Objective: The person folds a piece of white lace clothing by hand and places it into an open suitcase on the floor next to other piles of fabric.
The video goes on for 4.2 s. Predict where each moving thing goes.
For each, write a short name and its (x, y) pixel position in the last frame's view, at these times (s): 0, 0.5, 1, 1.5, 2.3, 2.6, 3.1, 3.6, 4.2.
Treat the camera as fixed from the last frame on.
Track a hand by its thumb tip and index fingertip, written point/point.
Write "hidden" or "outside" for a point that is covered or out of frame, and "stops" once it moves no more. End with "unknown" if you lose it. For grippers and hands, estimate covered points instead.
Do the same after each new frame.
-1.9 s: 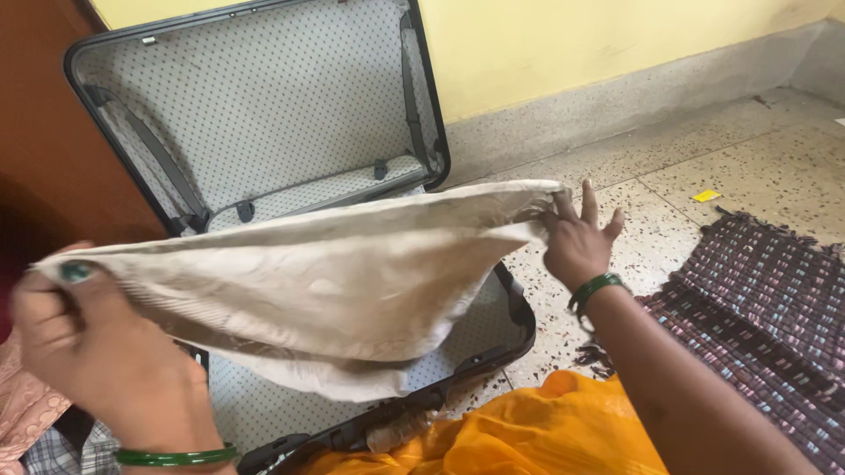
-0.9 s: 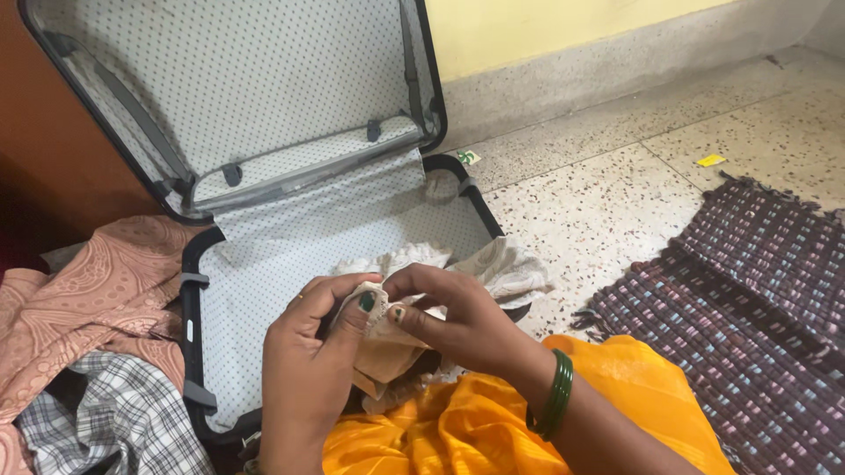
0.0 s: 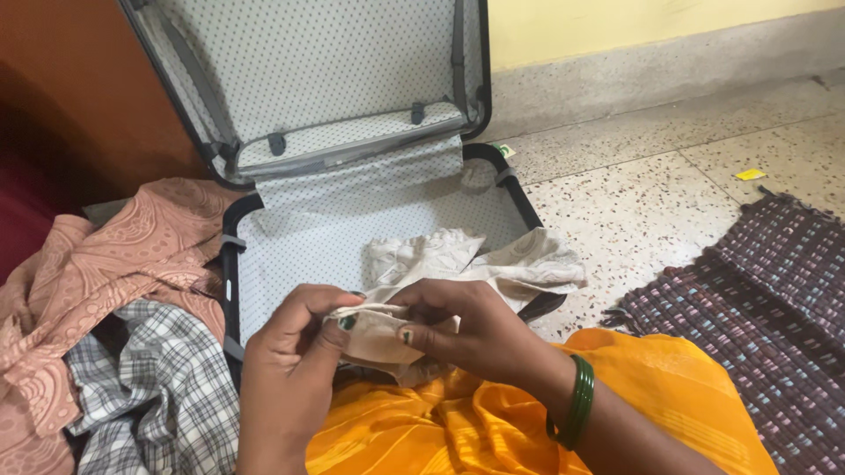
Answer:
white lace garment: (422, 284) (413, 315) (414, 311) (419, 310) (431, 298) (427, 297) (406, 296) (392, 304) (408, 302)
left hand: (349, 320)/(356, 306) (334, 311)/(340, 296) (326, 305)/(329, 291) (327, 301)/(325, 285) (332, 294)/(331, 279) (318, 292)/(317, 280) (266, 287)/(263, 271) (249, 275)/(243, 257) (267, 247)/(263, 231)
right hand: (406, 336)/(396, 308) (434, 315)/(420, 305) (450, 336)/(432, 306) (463, 332)/(447, 305) (484, 294)/(480, 288) (482, 301)/(476, 291) (494, 280)/(481, 270) (495, 295)/(484, 301) (508, 305)/(502, 299)

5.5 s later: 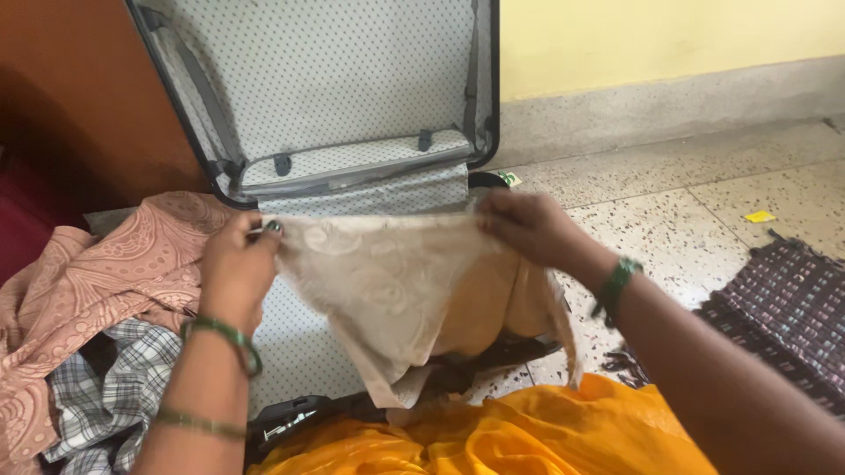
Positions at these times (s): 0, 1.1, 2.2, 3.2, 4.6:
white lace garment: (416, 290) (416, 317) (451, 298) (457, 290) (429, 292)
left hand: (278, 234)/(286, 231) (247, 401)/(252, 387) (448, 371)/(448, 352) (408, 294)/(415, 284) (295, 281)/(306, 266)
right hand: (479, 224)/(476, 218) (463, 407)/(460, 395) (466, 373)/(458, 358) (490, 336)/(487, 306) (583, 296)/(574, 267)

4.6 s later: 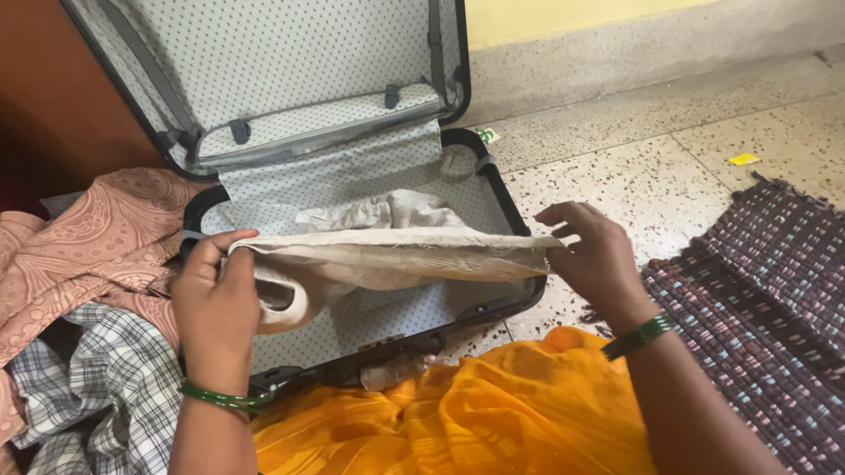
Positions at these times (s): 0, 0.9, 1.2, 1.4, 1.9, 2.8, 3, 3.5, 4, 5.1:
white lace garment: (389, 253) (279, 107) (350, 172) (414, 281) (416, 301) (390, 276) (384, 270) (375, 275) (367, 273) (359, 281)
left hand: (245, 249)/(256, 234) (107, 119)/(93, 93) (278, 336)/(288, 316) (295, 433)/(311, 412) (226, 422)/(225, 332) (339, 320)/(345, 284) (324, 321)/(327, 288) (316, 318)/(324, 304) (310, 319)/(316, 304) (300, 324)/(306, 308)
right hand: (552, 248)/(542, 219) outside (605, 69)/(598, 68) (618, 188)/(607, 184) (657, 211)/(646, 203) (377, 321)/(367, 303) (367, 338)/(361, 313) (345, 335)/(345, 312) (342, 340)/(349, 326) (385, 321)/(380, 294)

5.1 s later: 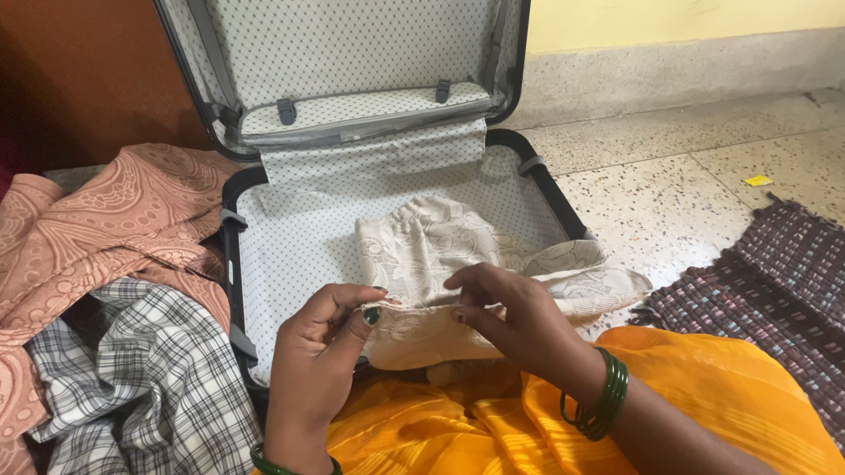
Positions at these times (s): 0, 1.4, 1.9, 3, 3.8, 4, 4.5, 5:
white lace garment: (436, 270) (442, 280) (443, 280) (453, 263) stops
left hand: (374, 313)/(380, 297) (331, 311)/(332, 274) (319, 308)/(338, 290) (395, 306)/(389, 300) (394, 304)/(390, 295) stops
right hand: (460, 314)/(452, 287) (479, 316)/(468, 301) (472, 308)/(467, 297) (494, 302)/(477, 273) (456, 308)/(450, 295) (445, 308)/(448, 295) (445, 308)/(442, 295) (436, 308)/(436, 300)

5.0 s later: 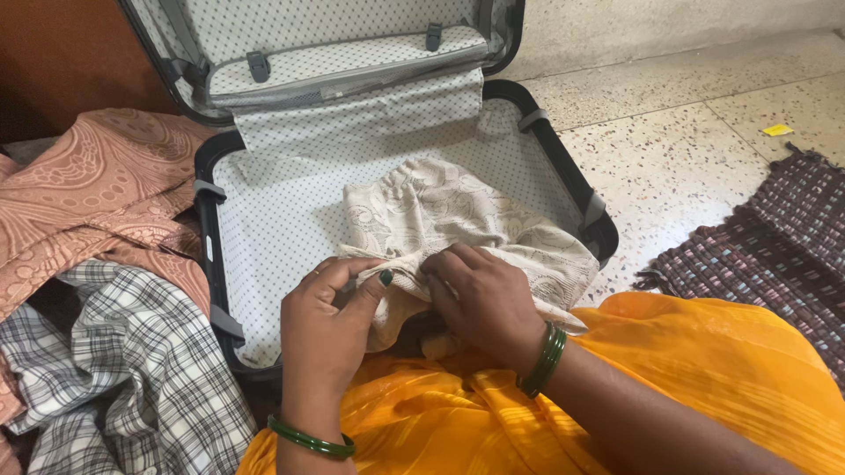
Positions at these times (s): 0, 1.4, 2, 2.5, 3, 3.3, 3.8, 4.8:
white lace garment: (449, 231) (439, 233) (440, 238) (443, 238) (441, 243) (441, 244) (439, 250) (441, 256)
left hand: (385, 278)/(382, 263) (379, 275)/(374, 264) (379, 276)/(374, 265) (373, 271)/(366, 260) (350, 266)/(341, 255) (353, 270)/(345, 256) (348, 266)/(339, 257) (338, 269)/(332, 256)
right hand: (429, 281)/(430, 272) (463, 284)/(457, 269) (491, 275)/(471, 270) (479, 276)/(484, 261) (464, 302)/(467, 285) (457, 297)/(463, 277) (463, 338)/(452, 309) (480, 311)/(484, 303)

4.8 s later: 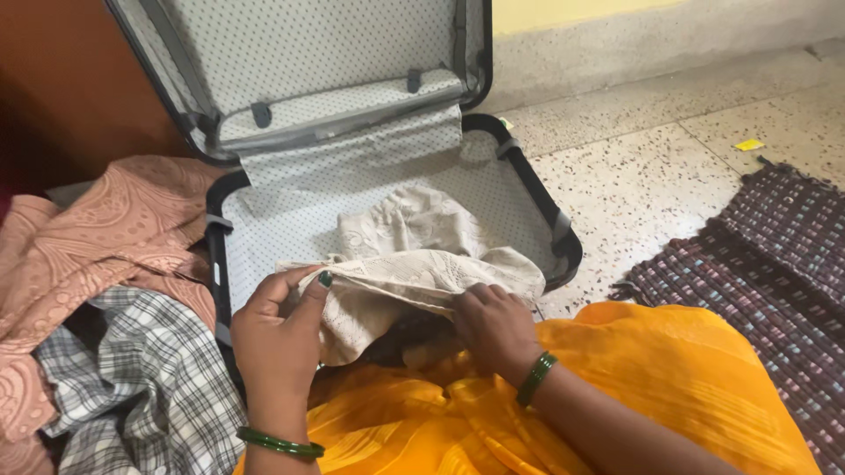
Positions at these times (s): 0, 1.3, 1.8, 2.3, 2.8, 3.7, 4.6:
white lace garment: (416, 267) (394, 258) (684, 411) (568, 358) (490, 309) (524, 339) (520, 327)
left hand: (323, 279)/(319, 269) (154, 235)/(147, 223) outside/(12, 295) (202, 305)/(211, 276) (280, 268)/(274, 243) (454, 317)/(449, 304) (451, 319)/(447, 300)
right hand: (457, 315)/(461, 308) (603, 155)/(606, 150) unknown

